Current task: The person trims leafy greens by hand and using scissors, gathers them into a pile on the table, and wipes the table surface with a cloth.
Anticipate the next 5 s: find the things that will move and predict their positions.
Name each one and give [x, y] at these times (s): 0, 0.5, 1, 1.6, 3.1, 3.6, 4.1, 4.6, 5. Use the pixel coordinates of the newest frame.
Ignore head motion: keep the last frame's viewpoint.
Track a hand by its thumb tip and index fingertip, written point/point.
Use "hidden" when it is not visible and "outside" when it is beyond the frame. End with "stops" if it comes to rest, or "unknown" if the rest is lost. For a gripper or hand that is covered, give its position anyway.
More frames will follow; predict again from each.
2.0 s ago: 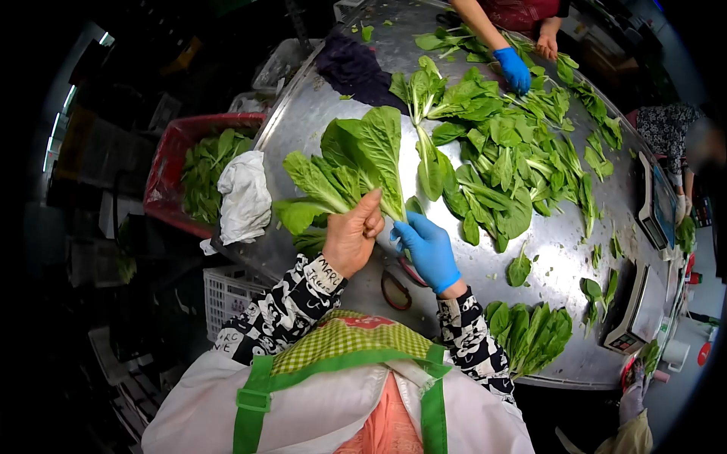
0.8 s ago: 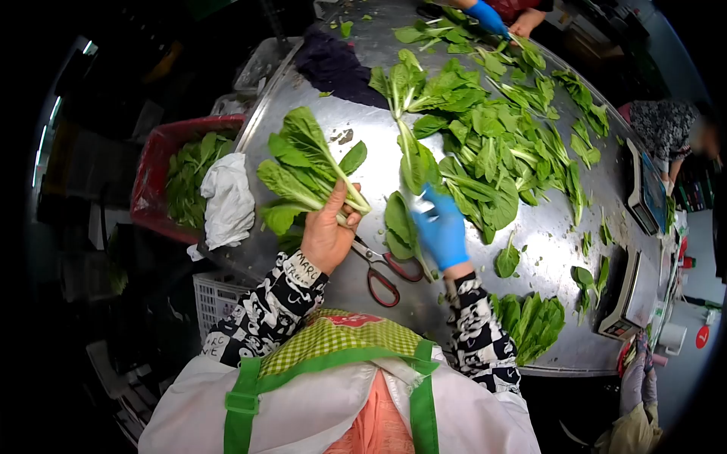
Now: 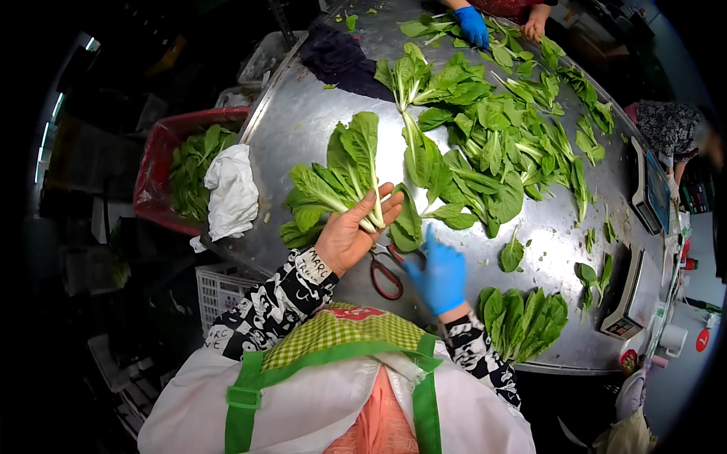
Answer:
bunch of leafy greens: [342, 174] [303, 161] [308, 174] [311, 185] [361, 175] [370, 175] [378, 170] [351, 178] [363, 176]
left hand: [369, 191]/[382, 184] [346, 177]/[351, 168] [368, 190]/[365, 180] [372, 193]/[373, 185] [387, 229]/[384, 212] [401, 223]/[400, 202] [408, 223]/[406, 205] [397, 213]/[398, 204] [397, 218]/[394, 201]
right hand: [421, 257]/[430, 227] [384, 267]/[400, 235] [369, 265]/[368, 237] [371, 256]/[360, 241] [451, 201]/[434, 168] [444, 223]/[464, 189] [405, 244]/[418, 229] [421, 227]/[416, 222] [406, 221]/[397, 218]

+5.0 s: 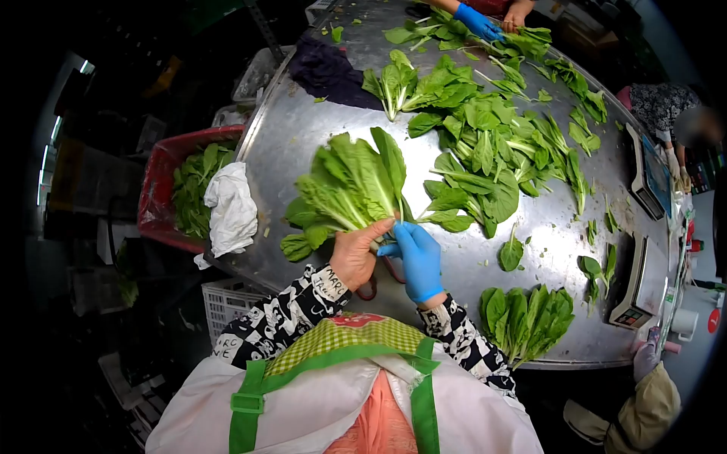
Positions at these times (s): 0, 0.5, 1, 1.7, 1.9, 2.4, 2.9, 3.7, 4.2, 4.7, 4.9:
bunch of leafy greens: [354, 186] [319, 179] [356, 184] [355, 187] [351, 181] [300, 179] [319, 182] [326, 170] [332, 176] [362, 184] [350, 185]
left hand: [390, 225]/[386, 209] [352, 201]/[358, 189] [382, 221]/[394, 216] [398, 224]/[402, 214] [387, 220]/[389, 209] [350, 193]/[346, 182] [368, 204]/[363, 192] [361, 203]/[369, 196] [363, 209]/[371, 198] [388, 225]/[397, 228] [377, 219]/[387, 222]
right hand: [399, 227]/[391, 225] [453, 198]/[452, 192] [476, 226]/[486, 217] [433, 229]/[427, 234] [401, 227]/[395, 230] [406, 205]/[402, 195] [381, 216]/[380, 213] [429, 197]/[444, 183] [483, 227]/[484, 211] [455, 169]/[456, 157] [455, 176]/[453, 170]

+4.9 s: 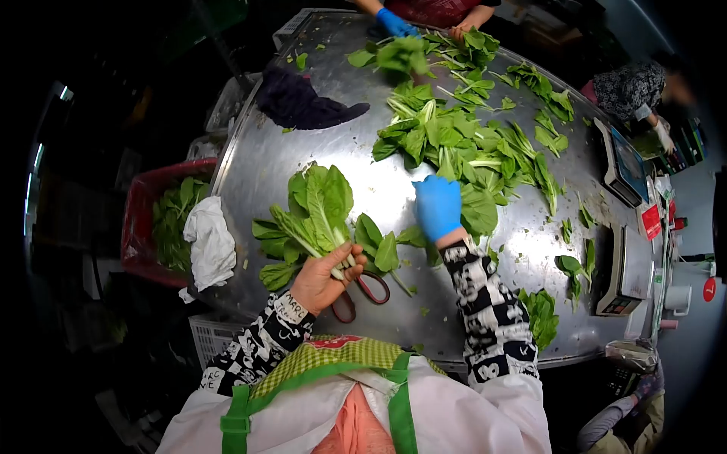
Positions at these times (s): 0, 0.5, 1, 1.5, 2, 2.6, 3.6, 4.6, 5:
bunch of leafy greens: [316, 213] [349, 215] [331, 205] [255, 179] [292, 185] [287, 204] [306, 193] [248, 207] [249, 200]
left hand: [344, 245]/[354, 246] [371, 259]/[379, 259] [356, 245]/[361, 238] [306, 224]/[302, 204] [316, 233]/[334, 223] [332, 231]/[346, 221] [339, 236]/[343, 227] [288, 215]/[289, 206] [300, 216]/[305, 212]
right hand: [419, 195]/[418, 189] [366, 305]/[352, 297] [370, 252]/[369, 253] [349, 236]/[365, 210] [346, 244]/[344, 237] [364, 237]/[348, 240] [353, 251]/[353, 250] [341, 286]/[362, 250] [364, 289]/[373, 255]

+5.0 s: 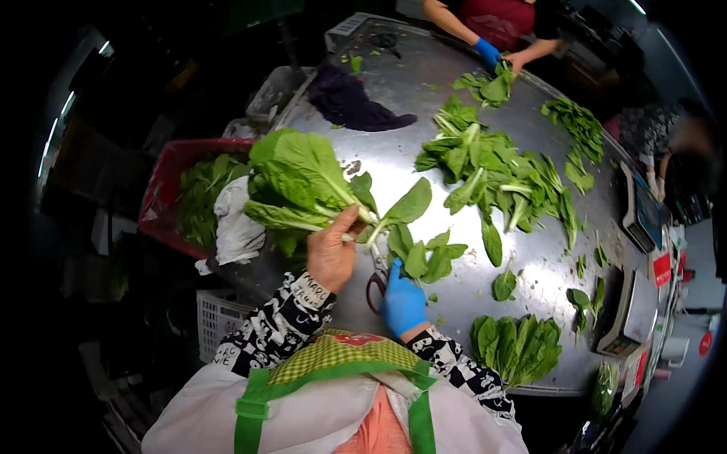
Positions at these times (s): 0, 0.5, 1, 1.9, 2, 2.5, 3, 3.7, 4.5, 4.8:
red-handled scissors: [378, 281] [394, 280] [381, 277] [382, 276] [381, 270] [380, 279] [379, 287] stops
bunch of leafy greens: [301, 184] [310, 190] [304, 190] [311, 197] [312, 188] [404, 210] [492, 280] [546, 321] stops
handful of loose green leaves: [409, 227] [409, 227] [409, 227] [409, 227] [409, 227] [409, 227] [409, 227] [409, 227] [381, 222] [399, 228]
left hand: [350, 209]/[355, 205] [366, 215]/[366, 207] [365, 213]/[362, 202] [371, 226]/[372, 218] [374, 235]/[379, 219] [406, 281]/[410, 260] [451, 346]/[459, 328] [333, 281]/[344, 265] [323, 238]/[349, 212] [337, 211]/[368, 186]
right hand: [388, 291]/[403, 260] [383, 295]/[387, 267] [372, 268]/[365, 256] [369, 267]/[370, 265] [372, 275]/[379, 267] [401, 290]/[462, 243] [468, 316]/[483, 307] [528, 349]/[570, 332] [483, 239]/[500, 229] [465, 253]/[472, 248]

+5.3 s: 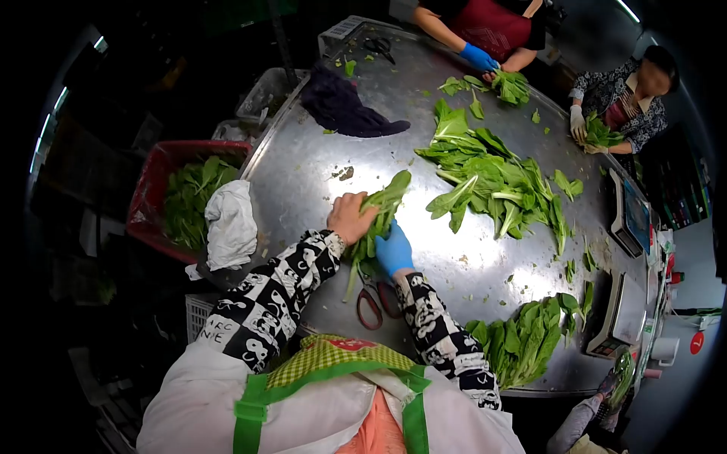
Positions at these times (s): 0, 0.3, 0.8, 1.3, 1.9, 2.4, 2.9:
red-handled scissors: [371, 295] [371, 295] [370, 293] [416, 310] [233, 273] [196, 283] [227, 270]
white cloth: [231, 225] [231, 225] [231, 225] [231, 225] [231, 225] [270, 264] [452, 323]
handful of loose green leaves: [377, 221] [350, 204] [289, 205] [135, 186] [154, 210] hidden hidden
left hand: [376, 211]/[362, 194] [364, 207]/[358, 194] [285, 207]/[290, 207] [139, 180]/[124, 185] [218, 262]/[231, 256] [189, 276]/[198, 269] [226, 264]/[235, 261]
right hand: [375, 235]/[387, 220] [355, 231]/[351, 215] [369, 310]/[379, 282] [413, 330]/[425, 307] [235, 265]/[225, 234] [255, 276]/[251, 255] [443, 317]/[458, 303]

